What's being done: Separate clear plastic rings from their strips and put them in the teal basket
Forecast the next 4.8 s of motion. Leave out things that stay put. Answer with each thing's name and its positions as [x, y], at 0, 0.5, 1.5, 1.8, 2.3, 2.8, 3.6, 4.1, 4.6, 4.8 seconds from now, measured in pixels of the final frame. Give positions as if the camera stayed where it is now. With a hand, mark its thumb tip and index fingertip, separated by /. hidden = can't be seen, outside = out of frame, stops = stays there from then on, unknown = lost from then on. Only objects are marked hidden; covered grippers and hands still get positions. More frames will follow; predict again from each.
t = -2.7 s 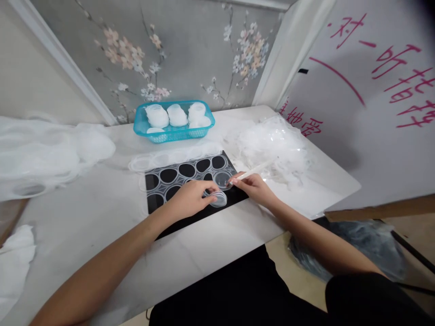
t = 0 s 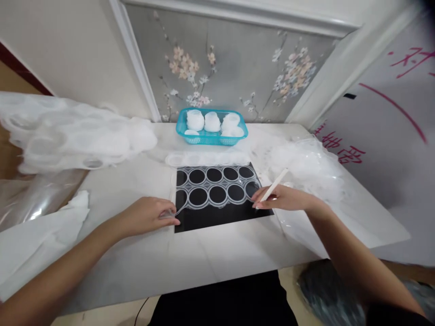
white pen-like tool with black tip: [271, 188] [272, 199] [195, 182] [199, 219] [218, 186] [221, 187] [262, 165] [237, 187] stops
clear plastic sheet of oval rings: [215, 186] [216, 199] stops
left hand: [179, 220]/[173, 219] [168, 227]/[168, 236] [183, 237]/[173, 224] [182, 234]/[168, 230] [187, 232]/[187, 210] [190, 239]/[194, 210] [188, 247]/[195, 211] [217, 234]/[215, 207] stops
right hand: [258, 207]/[253, 206] [264, 218]/[261, 221] [178, 196]/[177, 200] [181, 206]/[175, 207] [198, 194]/[196, 198] [199, 198]/[197, 199] [236, 163]/[231, 163] [217, 192]/[215, 196] stops

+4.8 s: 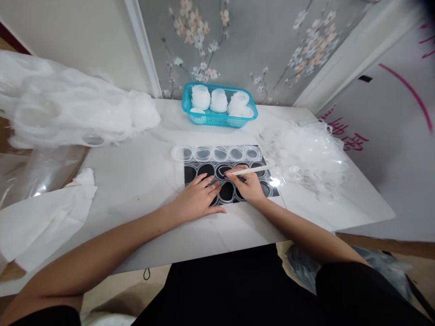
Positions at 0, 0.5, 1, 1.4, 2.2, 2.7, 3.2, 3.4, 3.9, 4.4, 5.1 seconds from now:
white pen-like tool with black tip: [247, 170] [246, 171] [246, 178] [253, 149] [256, 169] [298, 133] [271, 169] [271, 170] [369, 113] [368, 72] [346, 85]
small bunch of clear plastic rings: hidden hidden hidden hidden hidden hidden hidden hidden hidden [290, 126] [262, 106]
left hand: [226, 212]/[221, 188] [225, 211]/[221, 188] [225, 211]/[222, 187] [223, 218]/[221, 188] [243, 208]/[238, 183] [246, 211]/[239, 183] [263, 205]/[256, 181] [263, 205]/[255, 182] [262, 206]/[257, 184] [279, 157]/[265, 152] [268, 92]/[237, 128]
right hand: [228, 175]/[224, 176] [227, 175]/[224, 177] [226, 179]/[222, 179] [247, 150]/[240, 149] [243, 173]/[239, 174] [279, 141]/[270, 140] [263, 170]/[258, 173] [262, 171]/[257, 174] [324, 112]/[310, 114] [305, 97]/[294, 105] [284, 97]/[268, 105]

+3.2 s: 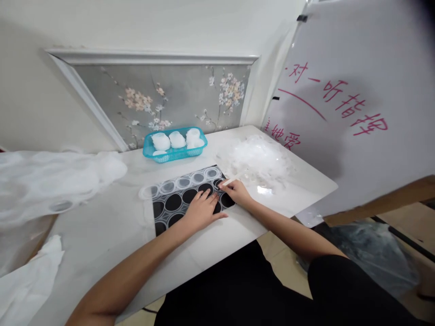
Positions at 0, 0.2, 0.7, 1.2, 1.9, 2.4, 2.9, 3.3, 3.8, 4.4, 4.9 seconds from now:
white pen-like tool with black tip: [226, 183] [227, 184] [259, 130] [200, 129] [199, 135] [194, 138] [187, 147] [218, 129] [232, 144] [225, 144] [213, 140]
small bunch of clear plastic rings: hidden hidden hidden [176, 163] [162, 155] [155, 156] [155, 158] [154, 142] [151, 153] [152, 156] [160, 159]
left hand: [228, 216]/[220, 197] [228, 216]/[219, 198] [224, 217]/[220, 199] [170, 183]/[177, 180] [164, 147]/[156, 170] [148, 144]/[152, 149] [151, 150]/[156, 160] [152, 168]/[154, 178] [148, 186]/[148, 199] [159, 197]/[152, 194] [159, 189]/[156, 184]
right hand: [220, 186]/[218, 190] [220, 187]/[218, 190] [235, 135]/[230, 138] [175, 148]/[175, 152] [169, 149]/[165, 154] [166, 154]/[165, 161] [169, 170]/[170, 174] [223, 116]/[189, 135] [244, 130]/[195, 147] [236, 131]/[194, 149] [217, 140]/[195, 158]

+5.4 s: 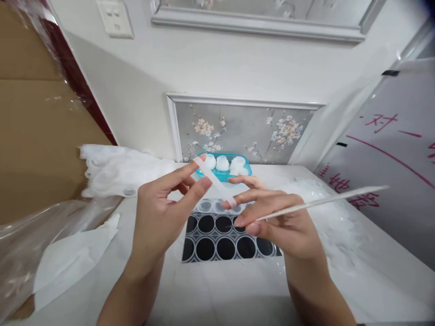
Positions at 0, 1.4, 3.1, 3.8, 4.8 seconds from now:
white pen-like tool with black tip: [313, 204] [295, 209] [286, 209] [274, 213] [210, 246]
small bunch of clear plastic rings: [215, 181] [207, 179] [208, 169] [210, 164] hidden
left hand: [207, 178]/[202, 157] [213, 184]/[206, 159] [210, 174]/[204, 168] [204, 190]/[198, 195] [184, 301]/[188, 269]
right hand: [244, 232]/[237, 229] [230, 231]/[224, 231] [259, 211]/[256, 210] [253, 219]/[249, 218] [189, 260]/[186, 259]

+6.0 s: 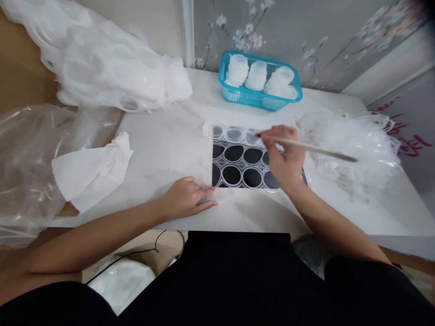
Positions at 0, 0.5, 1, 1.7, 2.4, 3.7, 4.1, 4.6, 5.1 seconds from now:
white pen-like tool with black tip: [306, 147] [276, 180] [269, 195] [268, 161] [379, 167] [284, 189] [279, 204] [350, 120] [296, 180]
left hand: [216, 204]/[215, 190] [236, 210]/[238, 189] [237, 207]/[234, 188] [238, 211]/[234, 186] [235, 200]/[230, 188] [250, 203]/[248, 187] [250, 203]/[246, 187] [246, 202]/[248, 186] [261, 202]/[264, 186]
right hand: [268, 137]/[259, 136] [244, 185]/[240, 183] [243, 188]/[236, 186] [245, 153]/[238, 153] [332, 149]/[327, 145] [257, 187]/[251, 185] [257, 190]/[249, 189] [317, 111]/[306, 110] [276, 184]/[271, 183]

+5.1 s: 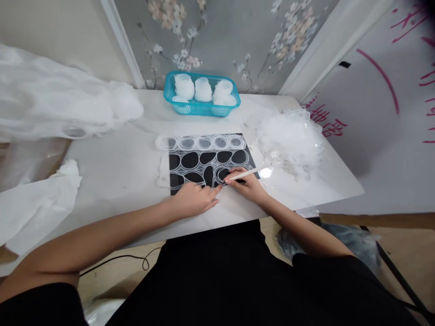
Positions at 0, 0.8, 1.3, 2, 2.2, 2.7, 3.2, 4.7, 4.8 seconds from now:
white pen-like tool with black tip: [242, 175] [240, 195] [281, 143] [264, 171] [262, 171] [264, 173] [295, 135] [291, 67] [287, 65]
small bunch of clear plastic rings: hidden hidden hidden hidden hidden hidden hidden [242, 76] [239, 84]
left hand: [218, 201]/[220, 186] [222, 199]/[220, 186] [221, 199]/[222, 184] [239, 200]/[236, 182] [240, 200]/[236, 182] [242, 199]/[236, 179] [240, 198]/[235, 183] [244, 79]/[238, 97] [236, 78]/[231, 96]
right hand: [227, 182]/[224, 182] [228, 181]/[220, 184] [257, 144]/[252, 146] [245, 176]/[242, 177] [244, 176]/[241, 177] [244, 176]/[240, 176] [272, 131]/[266, 131] [253, 73]/[245, 77] [250, 76]/[242, 83]

